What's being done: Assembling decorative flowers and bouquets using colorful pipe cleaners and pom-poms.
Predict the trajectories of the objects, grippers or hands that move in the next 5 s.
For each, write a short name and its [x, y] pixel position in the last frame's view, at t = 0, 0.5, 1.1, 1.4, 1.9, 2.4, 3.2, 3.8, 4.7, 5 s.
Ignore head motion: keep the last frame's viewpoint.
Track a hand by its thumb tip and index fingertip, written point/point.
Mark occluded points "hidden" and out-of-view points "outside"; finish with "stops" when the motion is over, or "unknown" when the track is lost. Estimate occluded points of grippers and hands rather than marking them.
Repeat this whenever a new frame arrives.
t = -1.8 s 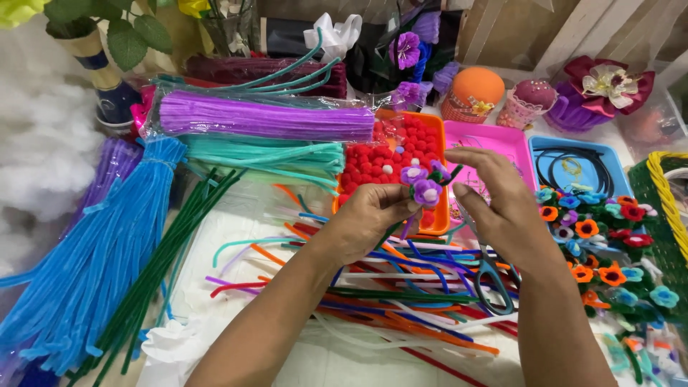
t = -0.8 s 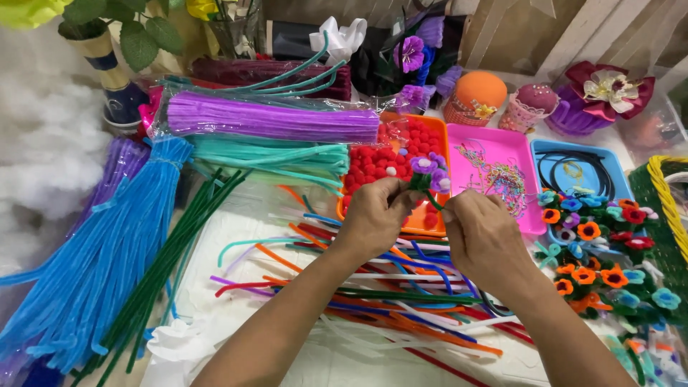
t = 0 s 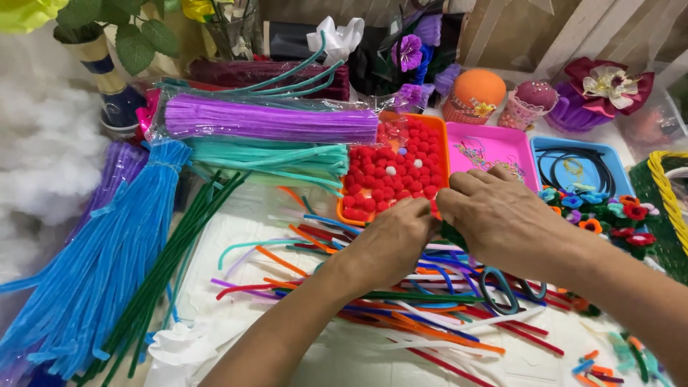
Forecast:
purple pipe cleaner flower bouquet: [451, 232] [490, 214] [451, 176] [445, 174] [454, 167] [428, 179] [422, 185] [419, 190] [408, 169] [412, 172]
left hand: [425, 231]/[433, 237] [458, 228]/[454, 242] [424, 191]/[433, 183] [419, 190]/[424, 179] [430, 203]/[438, 186] [439, 202]/[439, 190] [433, 216]/[431, 192] [436, 219]/[430, 199] [423, 185]/[415, 185] [418, 189]/[411, 186]
right hand: [452, 222]/[458, 224] [487, 230]/[470, 235] [435, 204]/[439, 202] [427, 197]/[424, 211] [445, 193]/[438, 205] [436, 204]/[422, 206] [445, 208]/[428, 210] [443, 209]/[438, 217] [406, 220]/[424, 190] [433, 199]/[433, 179]

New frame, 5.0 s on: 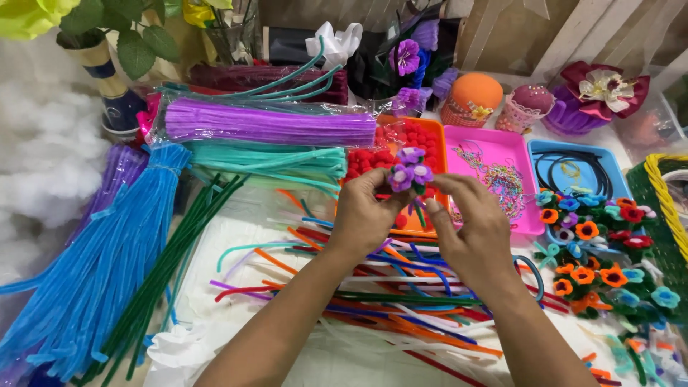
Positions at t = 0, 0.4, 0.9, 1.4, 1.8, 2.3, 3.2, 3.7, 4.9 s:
purple pipe cleaner flower bouquet: [410, 174] [433, 191] [438, 192] [433, 186] [420, 187] [442, 212] [434, 198] [433, 198] [435, 257]
left hand: [416, 191]/[409, 189] [436, 206]/[428, 188] [435, 202]/[432, 195] [430, 195]/[423, 185] [415, 192]/[416, 188] [438, 214]/[439, 211] [427, 201]/[430, 184] [427, 201]/[430, 185] [431, 260]/[430, 246]
right hand: [430, 202]/[431, 181] [446, 199]/[439, 193] [447, 208]/[446, 199] [443, 207]/[445, 196] [428, 215]/[429, 206] [455, 209]/[443, 186] [440, 208]/[449, 212] [450, 211]/[451, 215] [447, 263]/[435, 247]

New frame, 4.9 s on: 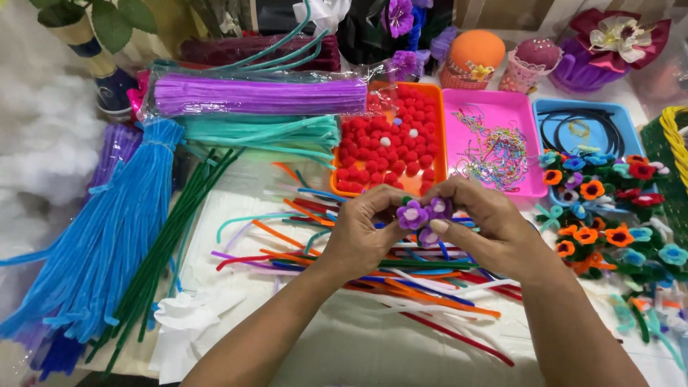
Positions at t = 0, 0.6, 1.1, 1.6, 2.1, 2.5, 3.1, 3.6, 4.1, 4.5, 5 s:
purple pipe cleaner flower bouquet: [424, 218] [398, 222] [398, 230] [393, 227] [394, 237] [390, 238] [394, 247] [392, 245] [383, 236] [380, 228] [371, 186]
left hand: [420, 221]/[419, 208] [395, 223]/[398, 216] [402, 226]/[401, 221] [390, 223]/[396, 216] [394, 237]/[404, 220] [395, 236]/[406, 223] [404, 250]/[408, 236] [402, 247]/[406, 234] [388, 235]/[391, 222] [388, 227]/[392, 212] [372, 210]/[373, 191]
right hand: [434, 223]/[423, 208] [406, 227]/[400, 196] [415, 220]/[398, 207] [403, 232]/[399, 185] [409, 239]/[398, 203] [409, 243]/[406, 218] [409, 248]/[411, 233] [407, 244]/[417, 231] [416, 230]/[412, 231] [418, 214]/[407, 220] [394, 217]/[389, 231]

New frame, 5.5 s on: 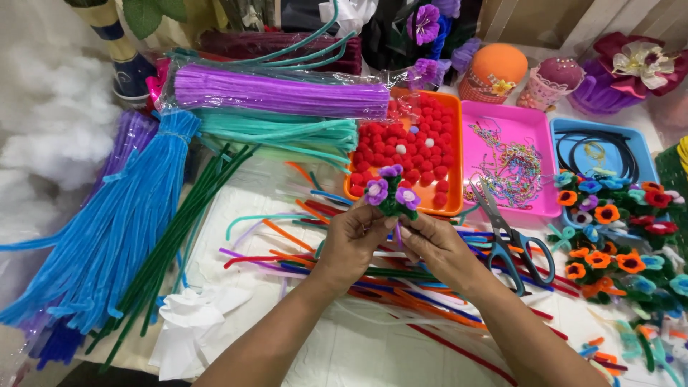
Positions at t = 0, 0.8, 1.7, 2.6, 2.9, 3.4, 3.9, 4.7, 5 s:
purple pipe cleaner flower bouquet: [391, 195] [355, 173] [357, 170] [351, 169] [348, 173] [365, 185] [373, 191] [386, 210] [377, 200]
left hand: [406, 220]/[410, 219] [357, 194]/[368, 198] [366, 192]/[369, 203] [360, 187]/[357, 187] [363, 190]/[356, 185] [379, 204]/[372, 195] [381, 215]/[380, 204] [400, 227]/[396, 209] [395, 216]/[390, 199]
right hand: [405, 231]/[383, 229] [457, 220]/[453, 219] [417, 246]/[412, 230] [396, 225]/[389, 241] [380, 242]/[377, 252] [424, 231]/[418, 235] [434, 202]/[425, 203] [388, 236]/[396, 246] [386, 259]/[394, 264]

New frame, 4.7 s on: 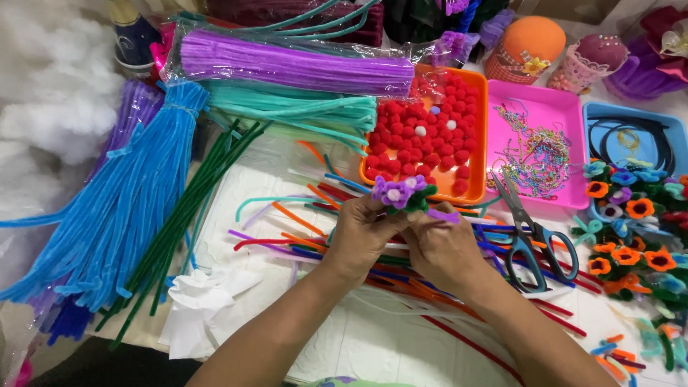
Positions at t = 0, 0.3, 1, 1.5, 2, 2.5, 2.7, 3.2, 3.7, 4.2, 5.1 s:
purple pipe cleaner flower bouquet: [403, 197] [394, 186] [411, 205] [392, 187] [388, 186] [411, 206] [400, 196] [387, 188] [404, 198] [407, 207] [399, 196]
left hand: [418, 216]/[415, 197] [413, 204]/[409, 186] [424, 231]/[427, 211] [410, 208]/[409, 200] [404, 201]/[395, 187] [426, 232]/[428, 215] [416, 216]/[416, 205] [404, 206]/[397, 192] [422, 222]/[422, 207] [427, 228]/[426, 215] [419, 213]/[416, 190]
right hand: [404, 223]/[411, 234] [401, 247]/[409, 253] [446, 210]/[446, 234] [401, 229]/[409, 250] [415, 238]/[420, 247] [446, 211]/[443, 233] [425, 213]/[421, 224] [408, 229]/[397, 248] [443, 214]/[435, 233] [429, 219]/[431, 243] [431, 215]/[420, 224]

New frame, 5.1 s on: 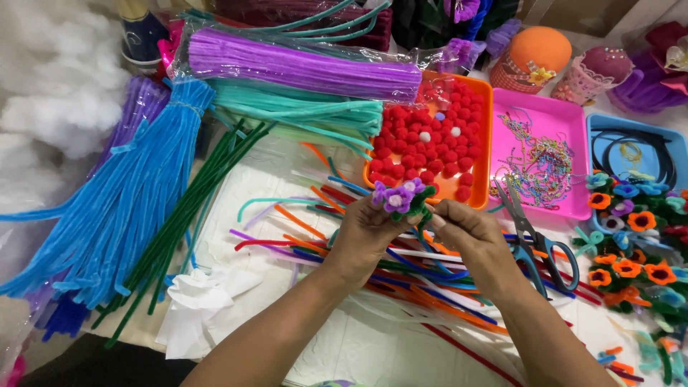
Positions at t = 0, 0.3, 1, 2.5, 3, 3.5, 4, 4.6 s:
purple pipe cleaner flower bouquet: [402, 201] [402, 197] [394, 192] [392, 198] [404, 213] [389, 189] [399, 205] [390, 192]
left hand: [423, 219]/[420, 196] [422, 216]/[418, 197] [419, 208]/[412, 196] [417, 210]/[409, 196] [423, 227]/[422, 211] [413, 204]/[405, 191] [421, 220]/[415, 202] [412, 207]/[405, 194]
right hand: [433, 221]/[423, 229] [433, 221]/[424, 226] [420, 228]/[428, 212] [439, 210]/[428, 201] [439, 217]/[429, 229] [434, 231]/[436, 198] [439, 216]/[435, 227] [429, 218]/[428, 198]

